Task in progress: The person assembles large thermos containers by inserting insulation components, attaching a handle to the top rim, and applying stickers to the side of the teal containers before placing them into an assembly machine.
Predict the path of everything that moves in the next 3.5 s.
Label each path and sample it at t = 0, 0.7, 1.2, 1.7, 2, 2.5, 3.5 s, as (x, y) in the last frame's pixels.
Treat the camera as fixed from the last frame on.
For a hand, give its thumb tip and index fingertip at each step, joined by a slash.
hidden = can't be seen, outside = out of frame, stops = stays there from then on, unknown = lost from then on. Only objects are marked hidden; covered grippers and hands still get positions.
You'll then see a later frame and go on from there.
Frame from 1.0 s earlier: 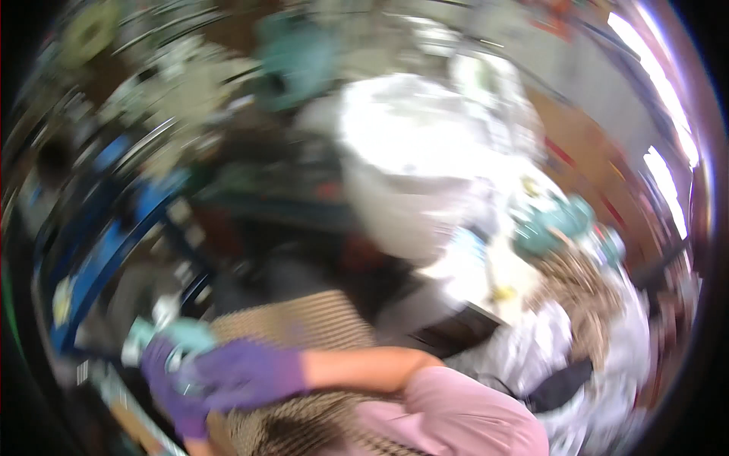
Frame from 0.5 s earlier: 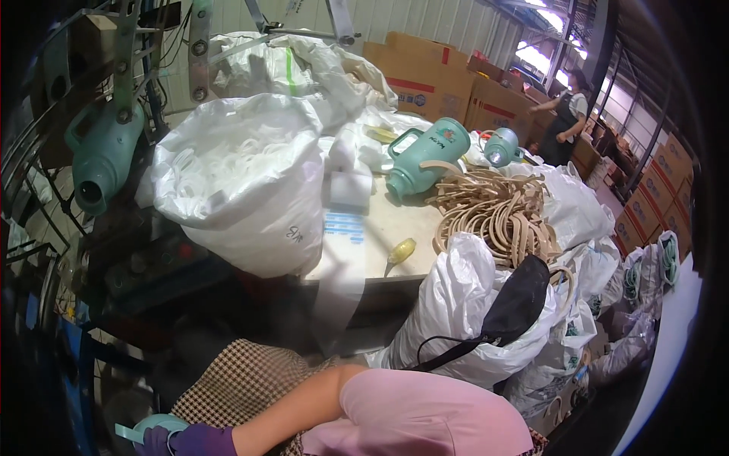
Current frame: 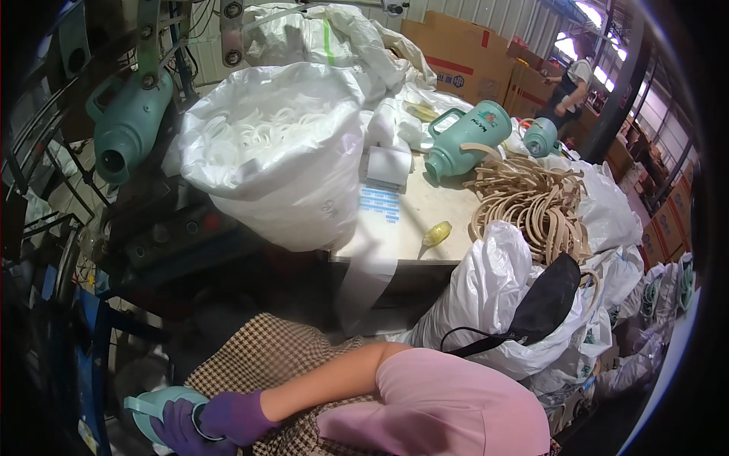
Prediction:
teal thermos shell with handle: (169, 412) (200, 355) (216, 349) (213, 354) (199, 360) (179, 389) hidden
small blue and white sticker: hidden hidden (240, 286) (185, 320) (166, 332) (139, 348) hidden
left hand: (214, 411)/(177, 398) (255, 425)/(277, 413) (277, 417)/(299, 405) (275, 412)/(298, 402) (270, 416)/(293, 404) (253, 447)/(196, 439) unknown
right hand: (233, 436)/(223, 431) (393, 216)/(396, 212) (244, 270)/(243, 272) (180, 314)/(188, 312) (181, 324)/(173, 297) (139, 309)/(137, 272) (162, 330)/(155, 318)

